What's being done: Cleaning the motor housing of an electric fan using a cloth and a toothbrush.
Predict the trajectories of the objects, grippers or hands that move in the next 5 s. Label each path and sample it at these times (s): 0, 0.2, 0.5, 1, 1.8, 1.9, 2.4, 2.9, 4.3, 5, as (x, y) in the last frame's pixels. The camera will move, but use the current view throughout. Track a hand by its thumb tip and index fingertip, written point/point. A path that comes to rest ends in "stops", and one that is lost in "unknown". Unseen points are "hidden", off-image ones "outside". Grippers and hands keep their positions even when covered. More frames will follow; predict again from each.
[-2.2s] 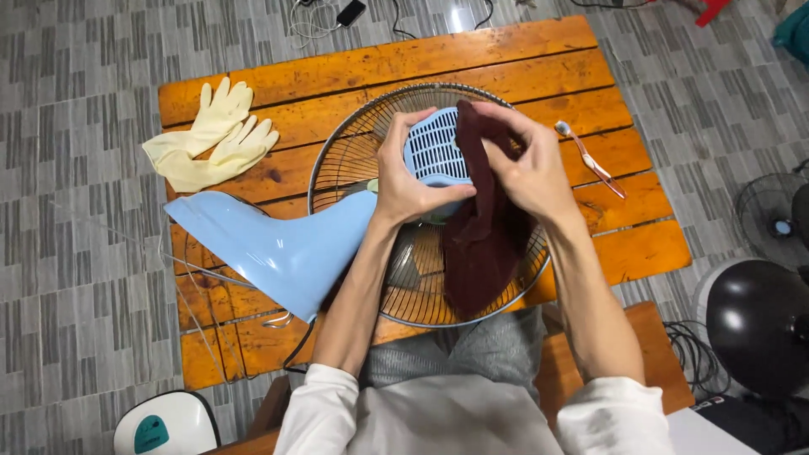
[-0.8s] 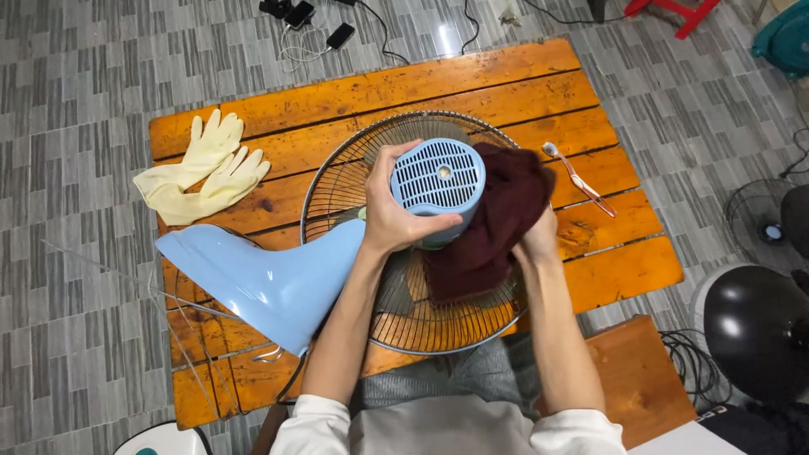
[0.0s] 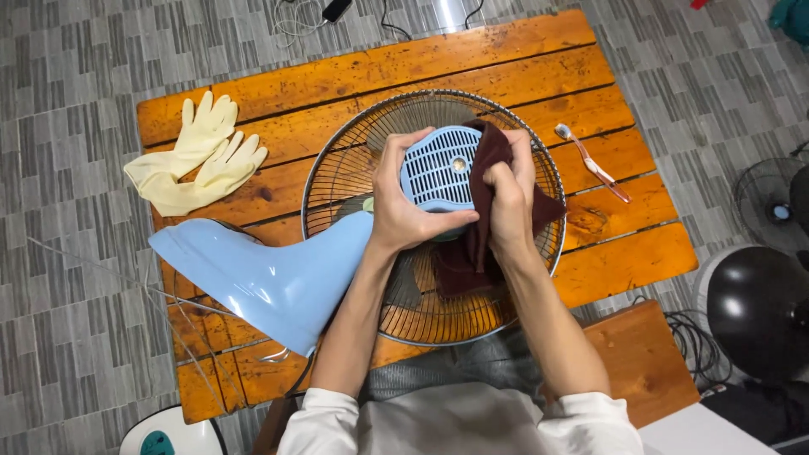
dark maroon cloth: (483, 212) (484, 203) (484, 204) (488, 200) (482, 187) (483, 180) (485, 164) (487, 206) (454, 180) (485, 161)
left hand: (472, 221)/(424, 132) (474, 223)/(425, 133) (473, 224)/(424, 132) (475, 220)/(426, 130) (476, 216)/(426, 124) (475, 218)/(427, 126) (474, 216)/(425, 124) (469, 215)/(423, 122) (422, 205)/(393, 102) (458, 201)/(403, 102)
right hand: (488, 181)/(488, 144) (488, 192)/(488, 139) (489, 188)/(490, 139) (495, 199)/(491, 136) (489, 189)/(484, 120) (490, 191)/(486, 119) (466, 174)/(467, 122) (490, 138)/(485, 125) (448, 113)/(455, 111) (512, 152)/(511, 154)

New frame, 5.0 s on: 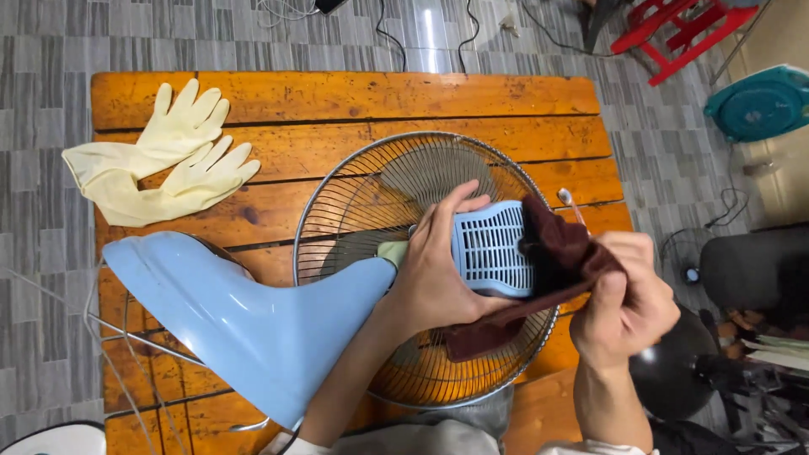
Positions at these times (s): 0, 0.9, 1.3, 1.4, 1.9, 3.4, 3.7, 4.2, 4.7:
dark maroon cloth: (554, 265) (553, 237) (550, 241) (560, 231) (525, 221) (507, 251) (499, 218) (485, 209) (508, 246)
left hand: (520, 303)/(477, 184) (523, 312)/(480, 180) (531, 296)/(479, 177) (530, 293)/(490, 188) (527, 288)/(498, 194) (504, 289)/(488, 212) (499, 285)/(483, 206) (494, 284)/(474, 180) (523, 295)/(476, 178)
right hand: (599, 273)/(578, 260) (554, 257)/(543, 215) (561, 273)/(545, 271) (570, 268)/(542, 229) (520, 297)/(526, 249) (480, 291)/(496, 225) (477, 289)/(489, 247) (469, 285)/(463, 237) (490, 308)/(490, 231)

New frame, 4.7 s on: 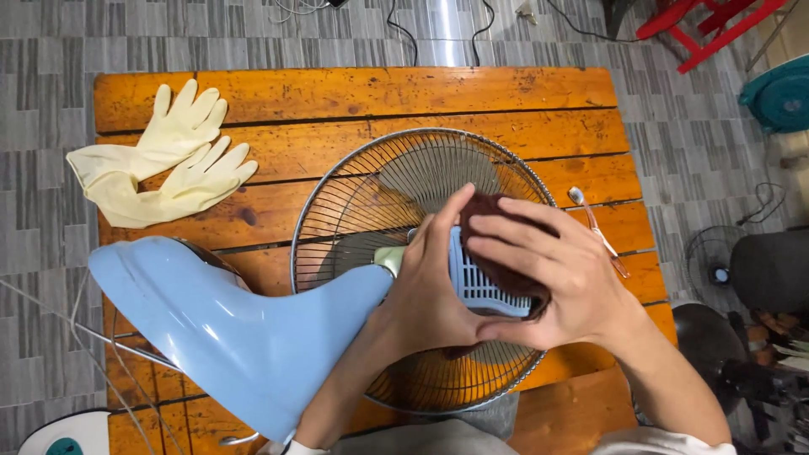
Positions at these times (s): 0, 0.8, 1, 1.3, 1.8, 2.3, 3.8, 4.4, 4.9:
dark maroon cloth: (496, 263) (545, 250) (545, 283) (590, 271) (536, 292) (530, 294) (549, 278) (532, 285) (543, 245)
left hand: (510, 316)/(463, 189) (520, 324)/(475, 195) (518, 311)/(475, 200) (524, 314)/(487, 205) (518, 319)/(487, 209) (509, 317)/(493, 215) (538, 319)/(492, 204) (547, 306)/(500, 203) (540, 307)/(502, 208)
right hand: (475, 328)/(476, 247) (490, 329)/(500, 279) (486, 314)/(524, 227) (493, 319)/(526, 280) (480, 318)/(531, 243) (463, 320)/(520, 243) (603, 286)/(556, 273) (572, 306)/(566, 293) (535, 260)/(522, 214)

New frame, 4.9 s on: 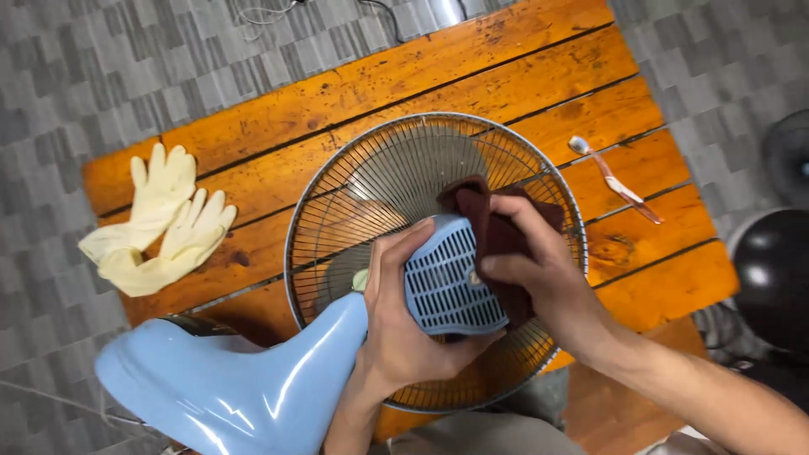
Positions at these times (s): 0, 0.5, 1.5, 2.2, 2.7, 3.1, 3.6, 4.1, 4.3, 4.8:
dark maroon cloth: (503, 243) (492, 236) (499, 300) (515, 301) (518, 331) (512, 338) (521, 316) (517, 320) (518, 329) (526, 316)
left hand: (498, 324)/(424, 228) (479, 337)/(411, 244) (479, 349)/(410, 241) (487, 351)/(417, 244) stops
right hand: (494, 265)/(476, 211) (494, 251)/(481, 212) (475, 265)/(476, 247) (485, 256)/(483, 253) (493, 287)/(488, 263) (485, 273)/(483, 260) (512, 247)/(510, 229) (477, 257)/(475, 243) (477, 270)/(476, 261) (473, 251)/(477, 242)

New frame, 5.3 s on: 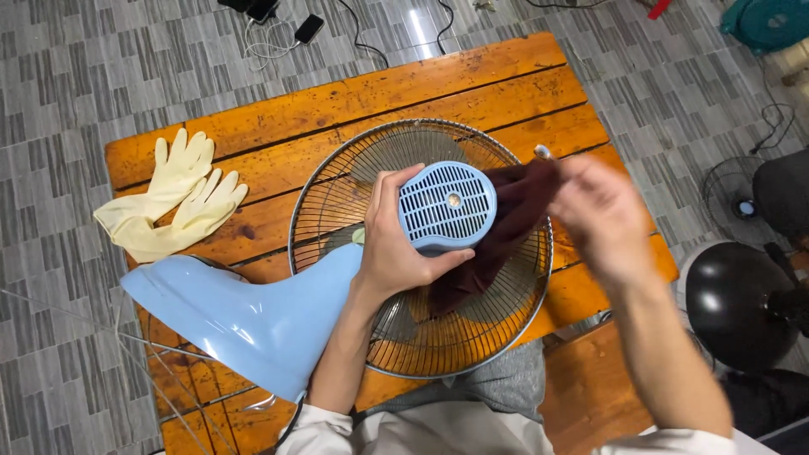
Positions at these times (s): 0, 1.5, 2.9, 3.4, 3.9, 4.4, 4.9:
dark maroon cloth: (508, 227) (468, 251) (453, 239) (462, 232) (481, 233) (482, 231) (489, 232)
left hand: (471, 252)/(420, 168) (466, 254)/(425, 171) (456, 251)/(424, 169) (449, 253)/(425, 170) (459, 254)/(423, 171) (457, 252)/(423, 169) (470, 258)/(427, 168)
right hand: (547, 185)/(538, 176) (474, 230)/(468, 222) (462, 215)/(451, 212) (480, 244)/(460, 240) (481, 225)/(480, 211) (477, 222)/(478, 202) (470, 182)/(463, 160)

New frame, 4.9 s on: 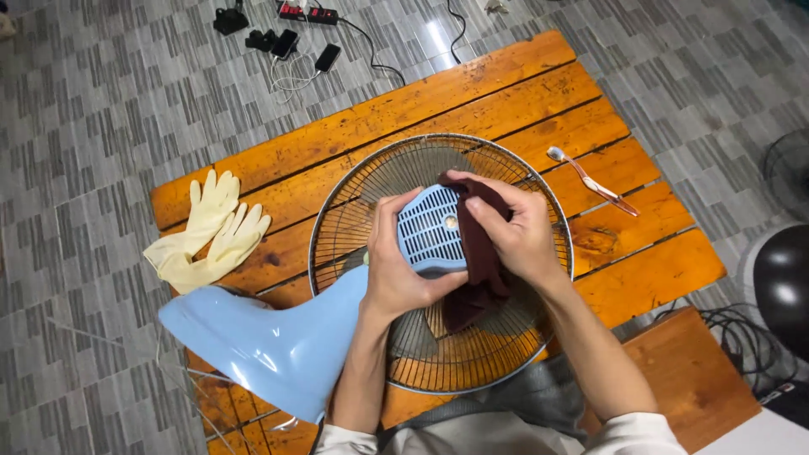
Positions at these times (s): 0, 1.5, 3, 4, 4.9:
dark maroon cloth: (480, 250) hidden (431, 215) (486, 193) (486, 193)
left hand: (465, 277)/(416, 192) (461, 236)/(410, 167) (437, 251)/(396, 180) (456, 254)/(405, 177) (447, 250)/(403, 179)

